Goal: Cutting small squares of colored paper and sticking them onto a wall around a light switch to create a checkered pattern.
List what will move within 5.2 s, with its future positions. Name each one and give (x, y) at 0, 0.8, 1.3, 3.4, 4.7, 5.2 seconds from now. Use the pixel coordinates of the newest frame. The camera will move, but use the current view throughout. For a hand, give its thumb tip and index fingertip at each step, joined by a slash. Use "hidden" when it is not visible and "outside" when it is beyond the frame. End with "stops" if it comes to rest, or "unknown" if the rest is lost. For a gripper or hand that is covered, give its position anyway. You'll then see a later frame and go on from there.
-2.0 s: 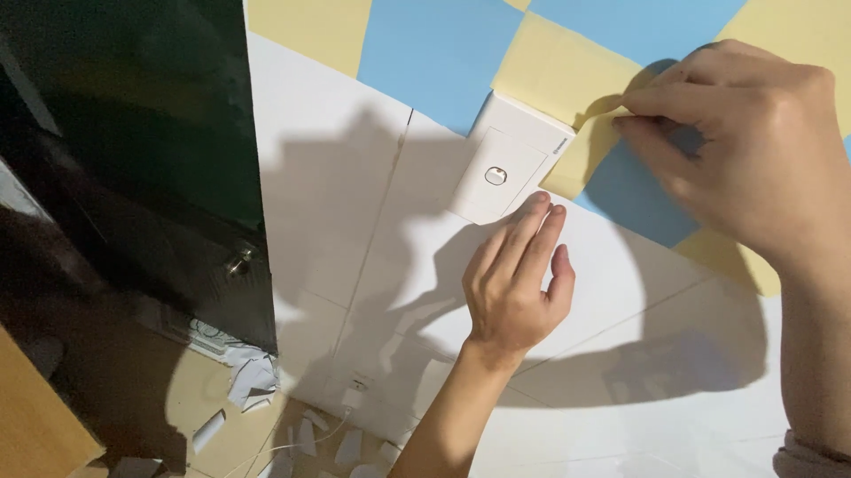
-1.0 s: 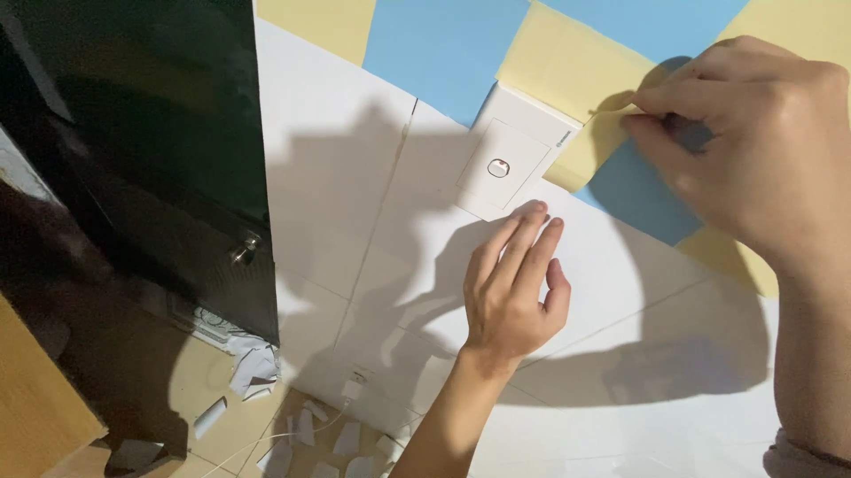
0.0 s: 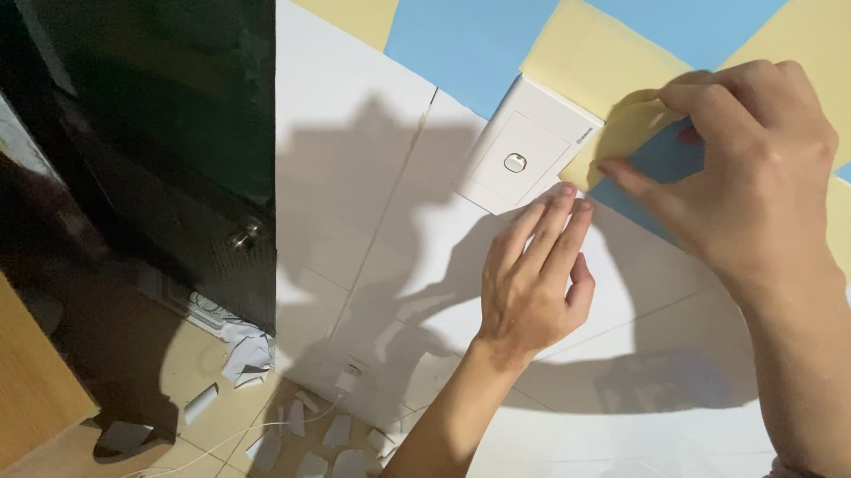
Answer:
yellow adhesive paper strip: (612, 143) (607, 148) (605, 152) (262, 406) hidden outside
left hand: (568, 250)/(586, 208) (566, 248)/(587, 203) (570, 249)/(592, 205) (252, 445)/(267, 425) unknown
right hand: (611, 152)/(668, 100) (630, 114)/(666, 94) (638, 118)/(656, 116) unknown

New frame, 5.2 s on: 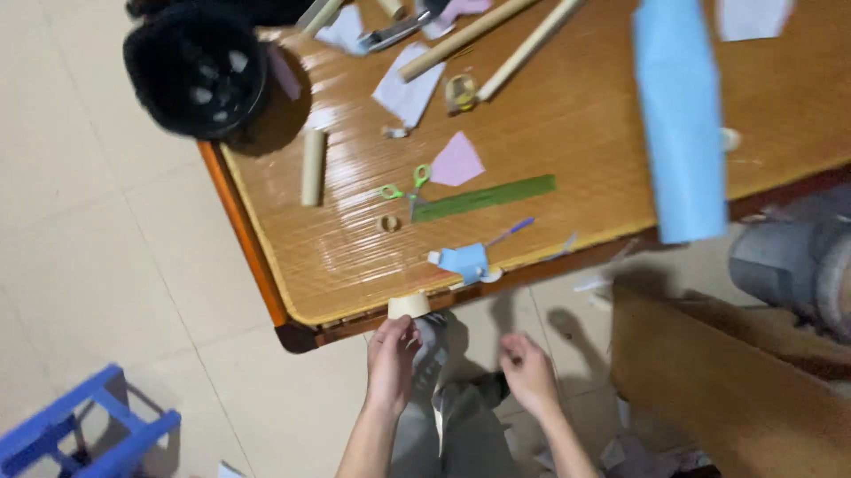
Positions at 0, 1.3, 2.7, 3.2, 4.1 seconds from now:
yellow adhesive paper strip: (408, 307) (541, 291) outside hidden hidden
green-handled scissors: (410, 191) (560, 371) outside outside outside
left hand: (407, 321)/(408, 329) (566, 377)/(553, 324) outside unknown
right hand: (505, 355)/(503, 344) (545, 391)/(537, 381) outside outside outside

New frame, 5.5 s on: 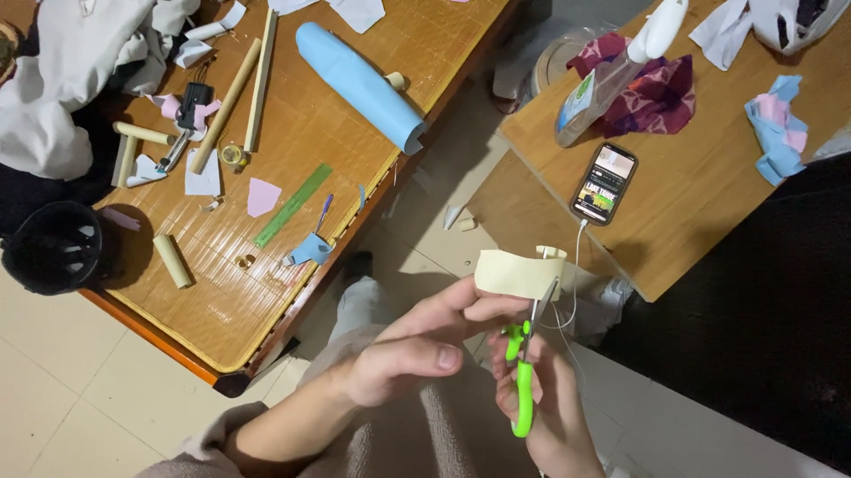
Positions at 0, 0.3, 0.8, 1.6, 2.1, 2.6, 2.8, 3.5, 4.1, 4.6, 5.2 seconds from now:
yellow adhesive paper strip: (519, 275) (522, 277) (519, 286) (524, 295) (530, 302) (531, 308) (532, 308) (533, 308) (515, 321) (506, 312) (497, 308)
green-handled scissors: (524, 348) (525, 347) (523, 348) (525, 360) (532, 369) (532, 361) (531, 364) (530, 370) (521, 382) (511, 380) (505, 371)
left hand: (452, 361)/(524, 286) (457, 369)/(526, 307) (448, 369)/(521, 309) (478, 394)/(529, 319) (499, 423)/(545, 323) (485, 435)/(533, 324) (466, 433)/(520, 330) (447, 359)/(522, 337) (491, 354)/(503, 370) (496, 341)/(468, 370) (500, 331)/(506, 341)
right hand: (500, 376)/(491, 354) (505, 382)/(497, 363) (499, 387)/(500, 367) (498, 394)/(499, 376) (500, 397)/(503, 388) (492, 384)/(526, 376) (494, 390)/(531, 381) (494, 395)/(541, 387) (481, 415)/(510, 394) (479, 416)/(499, 398) (473, 406)/(487, 404)

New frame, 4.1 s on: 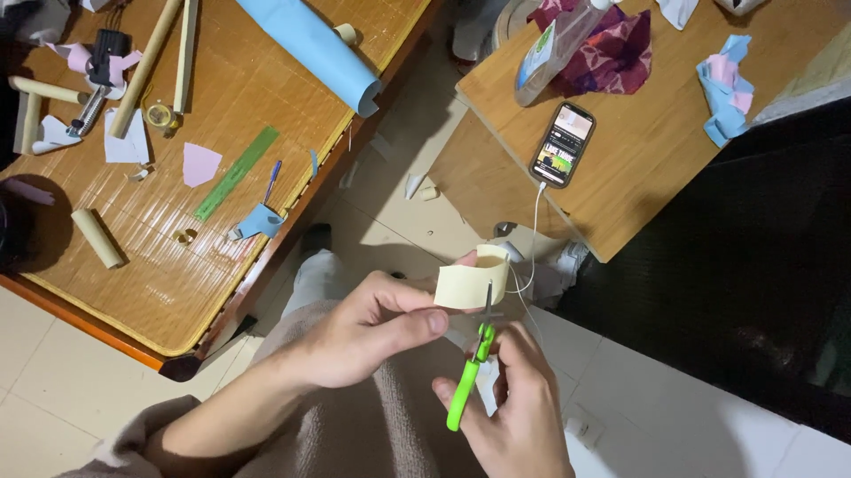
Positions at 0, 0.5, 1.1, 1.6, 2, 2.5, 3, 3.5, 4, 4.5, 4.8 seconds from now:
yellow adhesive paper strip: (473, 283) (464, 274) (455, 270) (466, 277) (469, 274) (479, 268) (489, 265) (484, 264) (462, 274) (427, 285) (412, 267)
green-handled scissors: (480, 347) (471, 345) (464, 336) (467, 337) (471, 335) (477, 329) (479, 327) (482, 329) (451, 341) (439, 348) (421, 334)
left hand: (448, 319)/(461, 335) (453, 305)/(423, 338) (458, 295)/(465, 305) (464, 299)/(466, 314) (466, 298)/(470, 304) (473, 288)/(478, 285) (467, 288)/(488, 308) (465, 339)/(496, 297) (456, 372)/(488, 324) (429, 400)/(460, 355) (416, 388)/(438, 356)
right hand: (439, 382)/(470, 359) (437, 384)/(458, 364) (431, 374)/(446, 370) (431, 379)/(450, 368) (437, 380)/(456, 369) (446, 369)/(463, 359) (448, 365)/(467, 356) (444, 360)/(453, 322) (425, 369)/(438, 358) (408, 379)/(425, 364) (443, 400)/(434, 352)

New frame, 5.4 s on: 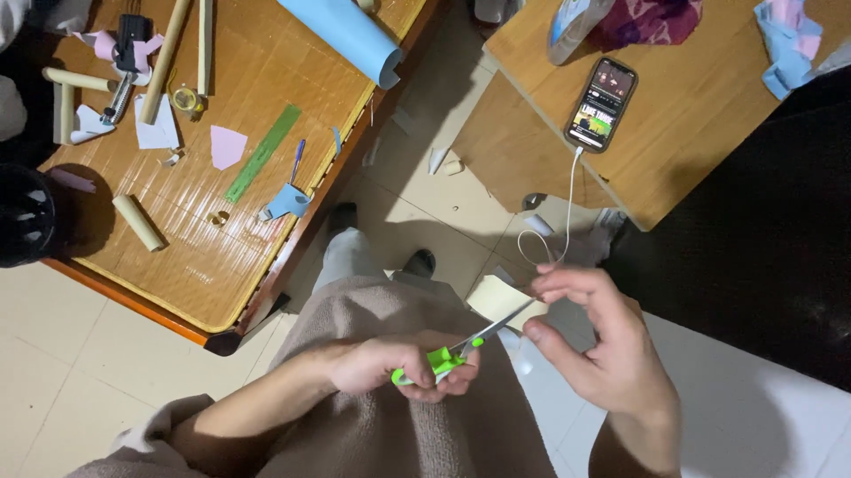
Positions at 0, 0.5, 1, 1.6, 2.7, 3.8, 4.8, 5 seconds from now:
yellow adhesive paper strip: (507, 304) (543, 339) (552, 321) (565, 329) (565, 354) (544, 376) (529, 370) (528, 364)
green-handled scissors: (455, 353) (476, 363) (490, 356) (489, 349) (494, 377) (470, 400) (447, 394) (449, 388)
left hand: (426, 385)/(452, 376) (421, 368)/(472, 389) (446, 371)/(460, 385) (443, 373)/(487, 348) (475, 407)/(484, 396) (451, 425)/(423, 429) (436, 417)/(392, 424) (437, 408)/(413, 428)
right hand: (530, 323)/(539, 287) (573, 371)/(556, 290) (564, 343)/(557, 300) (562, 341)/(546, 298) (561, 366)/(532, 315) (542, 395)/(510, 334) (528, 389)/(502, 326) (526, 384)/(498, 323)

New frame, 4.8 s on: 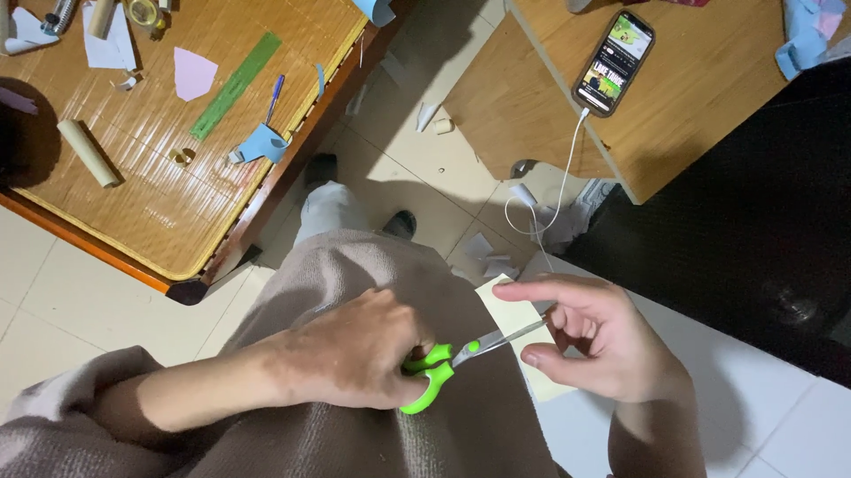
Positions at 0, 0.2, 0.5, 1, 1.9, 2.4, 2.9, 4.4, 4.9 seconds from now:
yellow adhesive paper strip: (527, 337) (526, 332) (546, 335) (664, 230) outside outside outside outside outside
green-handled scissors: (452, 360) (453, 353) (467, 335) (537, 192) (703, 114) outside hidden hidden hidden
small yellow paper square: hidden hidden (516, 265) (710, 161) outside outside outside outside outside
left hand: (426, 382)/(379, 387) (429, 373)/(401, 392) (445, 366)/(404, 375) (513, 212)/(490, 204) (679, 125)/(682, 111) outside/(844, 358) outside outside outside
right hand: (522, 357)/(501, 290) (521, 352)/(498, 287) (532, 337)/(516, 257) (647, 232)/(705, 165) outside outside outside outside outside

